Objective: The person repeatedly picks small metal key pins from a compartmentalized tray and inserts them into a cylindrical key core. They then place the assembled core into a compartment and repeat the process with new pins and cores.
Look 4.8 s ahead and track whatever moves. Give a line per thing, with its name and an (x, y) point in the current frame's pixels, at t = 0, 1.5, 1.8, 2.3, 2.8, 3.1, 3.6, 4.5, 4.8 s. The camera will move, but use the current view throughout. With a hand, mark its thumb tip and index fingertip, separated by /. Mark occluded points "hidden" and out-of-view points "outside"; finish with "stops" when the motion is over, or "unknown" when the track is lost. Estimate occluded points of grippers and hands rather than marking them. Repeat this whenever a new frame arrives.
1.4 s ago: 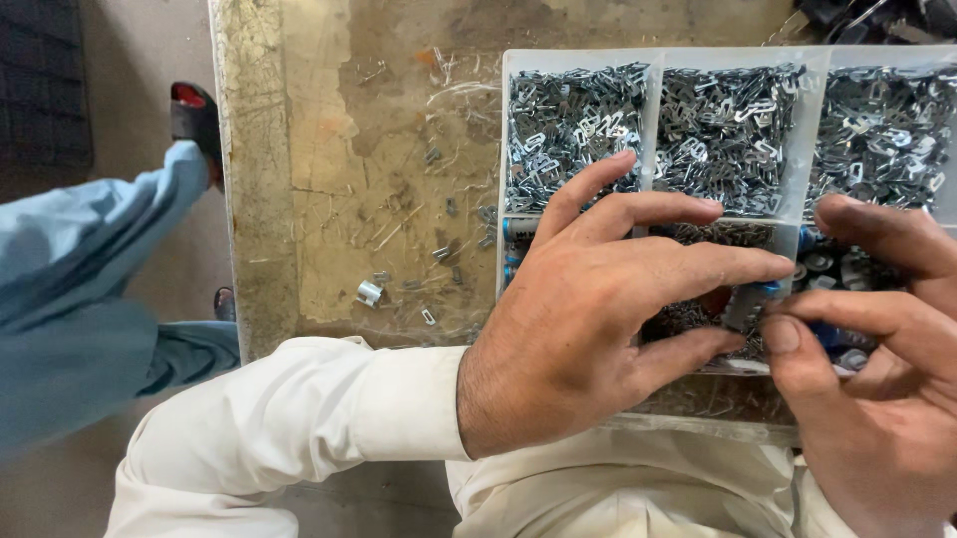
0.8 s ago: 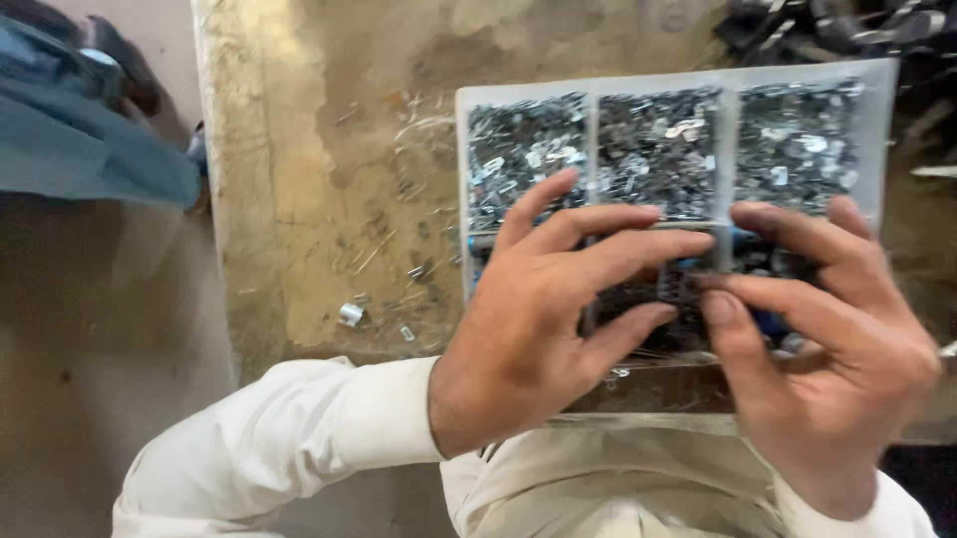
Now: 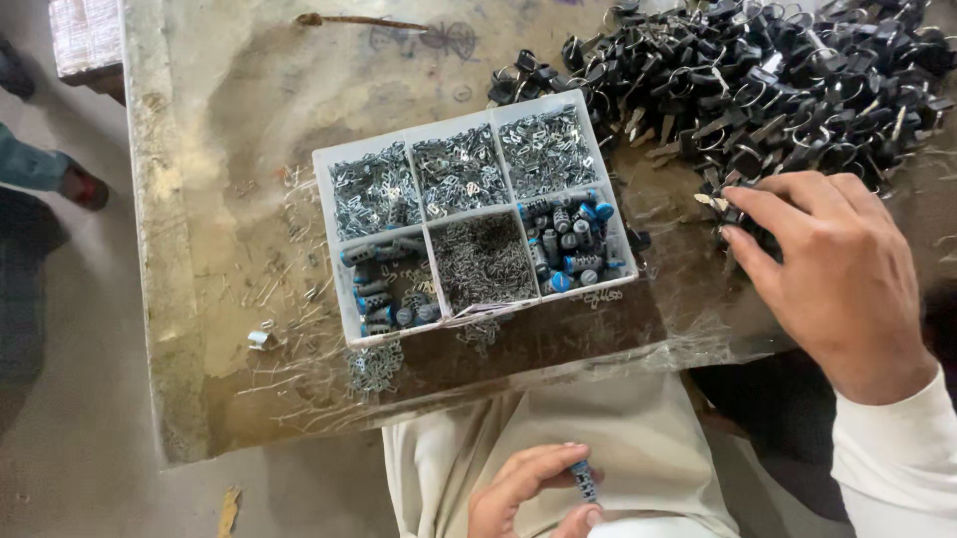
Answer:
grey key core with blue cap: (585, 480) (542, 460) (517, 447) (477, 431) (476, 422) (496, 419) (509, 421) (516, 422) (518, 418)
black-headed keys on a ring: (740, 214) (564, 260) (572, 262) stops
left hand: (596, 509)/(580, 453) (553, 494)/(541, 436) (528, 476)/(515, 423) (490, 457)/(472, 407) (488, 449)/(471, 401) (508, 447)/(489, 393) (517, 449)/(500, 390) (527, 453)/(512, 397) (528, 446)/(513, 399)
right hand: (736, 236)/(737, 193) (559, 286)/(550, 253) (583, 330)/(575, 307) (506, 365)/(486, 336) (516, 385)/(508, 364) (525, 425)/(518, 402) (527, 423)/(525, 402) (593, 341)/(592, 312) (575, 371)/(572, 339)

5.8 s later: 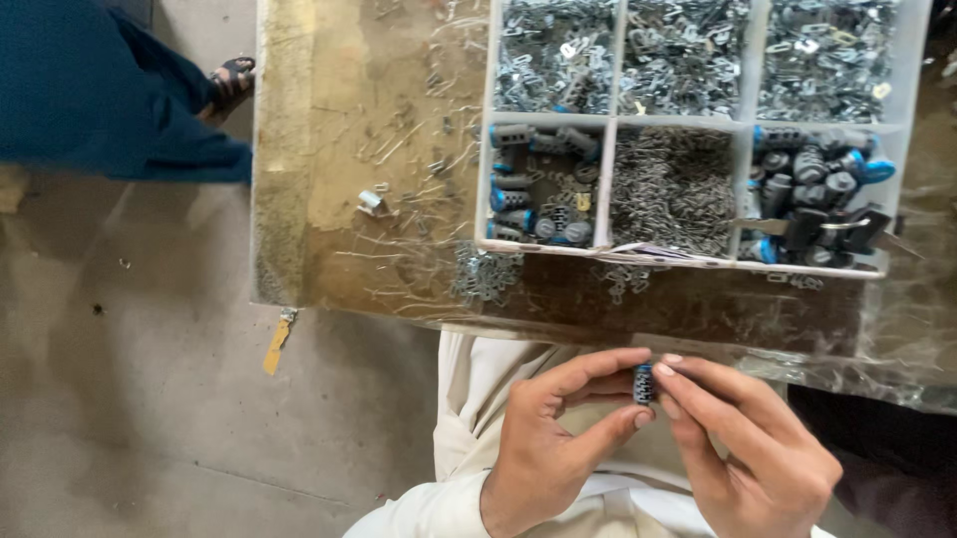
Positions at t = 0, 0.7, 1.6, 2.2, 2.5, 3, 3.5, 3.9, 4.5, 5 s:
grey key core with blue cap: (643, 384) (502, 353) (612, 386) (649, 393) (650, 392) (655, 392) (651, 393) stops
left hand: (642, 416)/(643, 354) (513, 380)/(499, 329) (616, 417)/(612, 355) (653, 428)/(647, 367) (656, 427)/(649, 369) (661, 428)/(653, 364) (655, 426)/(649, 362) stops
right hand: (668, 398)/(674, 369) (537, 333)/(531, 298) (628, 395)/(634, 375) (764, 345)/(769, 316) (767, 336)/(779, 304) (728, 389)/(738, 367) (670, 413)/(681, 389) (713, 394)/(706, 361) (674, 409)/(685, 371) (660, 413)/(669, 393)

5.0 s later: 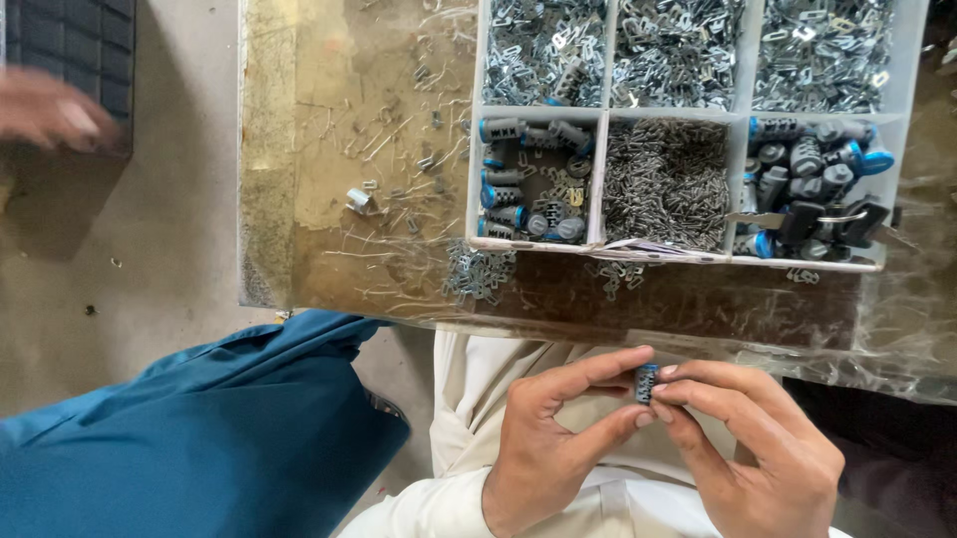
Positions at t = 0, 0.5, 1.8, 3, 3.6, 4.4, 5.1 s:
grey key core with blue cap: (646, 384) (554, 353) (600, 364) (622, 385) (614, 489) hidden hidden
grey key core with blue cap: (501, 194) (501, 194) (501, 194) (501, 194) (501, 194) (500, 179) (580, 346)
black-headed keys on a ring: (827, 223) (827, 223) (827, 223) (731, 381) (650, 460) hidden hidden
left hand: (649, 420)/(645, 353) (562, 387)/(549, 327) (601, 402)/(598, 332) (621, 406)/(622, 368) (560, 376)/(531, 308) (569, 367)/(577, 332) (582, 381)/(563, 295)
right hand: (660, 403)/(669, 382) (586, 358)/(571, 313) (631, 387)/(629, 353) (726, 373)/(718, 340) (629, 488)/(613, 462) (498, 190)/(520, 176) (593, 351)/(587, 315)

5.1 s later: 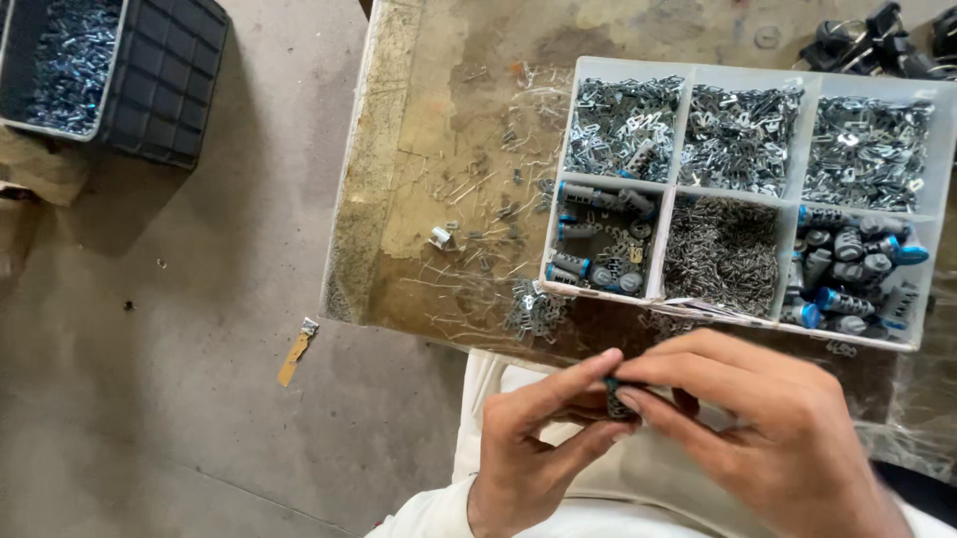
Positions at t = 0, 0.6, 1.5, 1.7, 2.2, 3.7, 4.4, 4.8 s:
grey key core with blue cap: (619, 399) (740, 211) (746, 243) (748, 247) (754, 242) stops
left hand: (624, 432)/(613, 352) (725, 232)/(759, 162) (732, 253)/(766, 186) (733, 259)/(772, 192) (737, 258)/(776, 188) (733, 262)/(778, 199) (735, 265)/(770, 194) (745, 257)/(776, 187)
right hand: (639, 405)/(635, 373) (755, 264)/(769, 217) (763, 284)/(780, 256) (764, 282)/(779, 258) (766, 284)/(777, 259) (775, 277)/(785, 271) (774, 278)/(786, 277) (764, 300)/(773, 281)

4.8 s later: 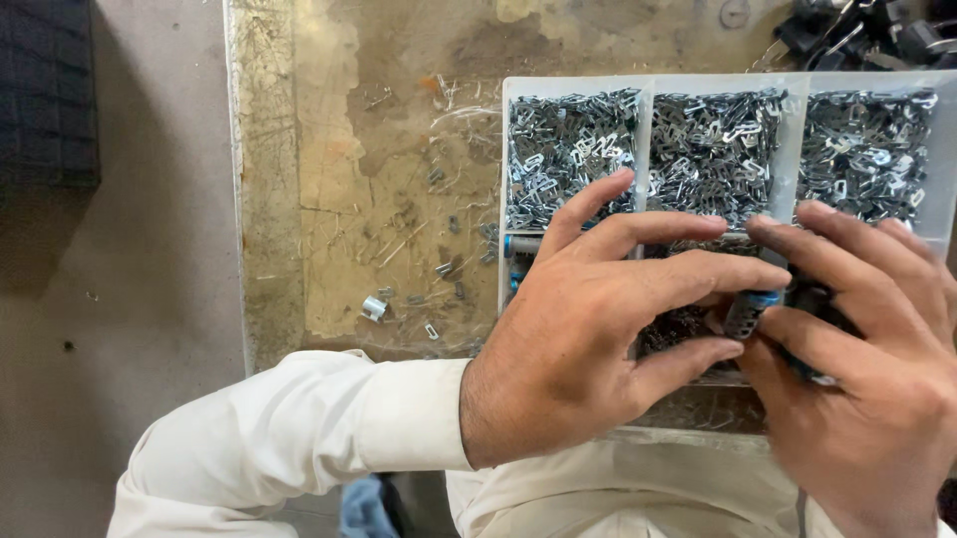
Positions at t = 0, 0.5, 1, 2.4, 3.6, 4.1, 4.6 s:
grey key core with blue cap: (749, 312) (740, 307) (744, 319) (742, 314) (716, 436) outside (685, 524)
left hand: (733, 355)/(778, 274) (721, 354)/(773, 275) (725, 358)/(780, 285) (719, 361)/(774, 281) (698, 469)/(725, 406) outside/(690, 508) outside/(685, 492)
right hand: (750, 344)/(761, 327) (766, 337)/(771, 321) (750, 353)/(776, 335) (773, 335)/(788, 328) outside outside outside

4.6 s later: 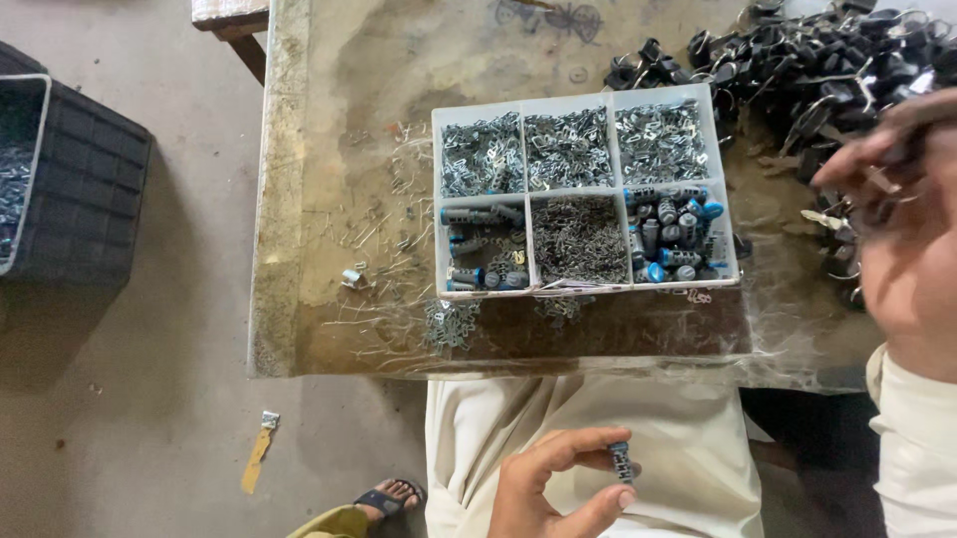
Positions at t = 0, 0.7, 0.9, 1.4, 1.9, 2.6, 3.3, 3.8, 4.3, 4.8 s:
grey key core with blue cap: (622, 462) (631, 459) (627, 450) (504, 390) (480, 393) (587, 408) (595, 412) (601, 415) stops
black-headed keys on a ring: (894, 167) (696, 272) stops
left hand: (627, 496)/(619, 437) (639, 496)/(628, 432) (632, 484)/(624, 425) (517, 416)/(499, 368) (493, 416)/(472, 370) (591, 440)/(582, 377) (599, 444)/(594, 378) (608, 446)/(597, 389) (617, 443)/(607, 387) (610, 442)/(603, 384)
right hand: (910, 139)/(869, 151) (689, 271)/(694, 249) (718, 286)/(726, 263) (536, 390)/(517, 344) (535, 397)/(529, 369) (606, 417)/(609, 392) (612, 412)/(613, 386) (690, 339)/(695, 307) (648, 404)/(653, 383) (628, 428)/(633, 408)

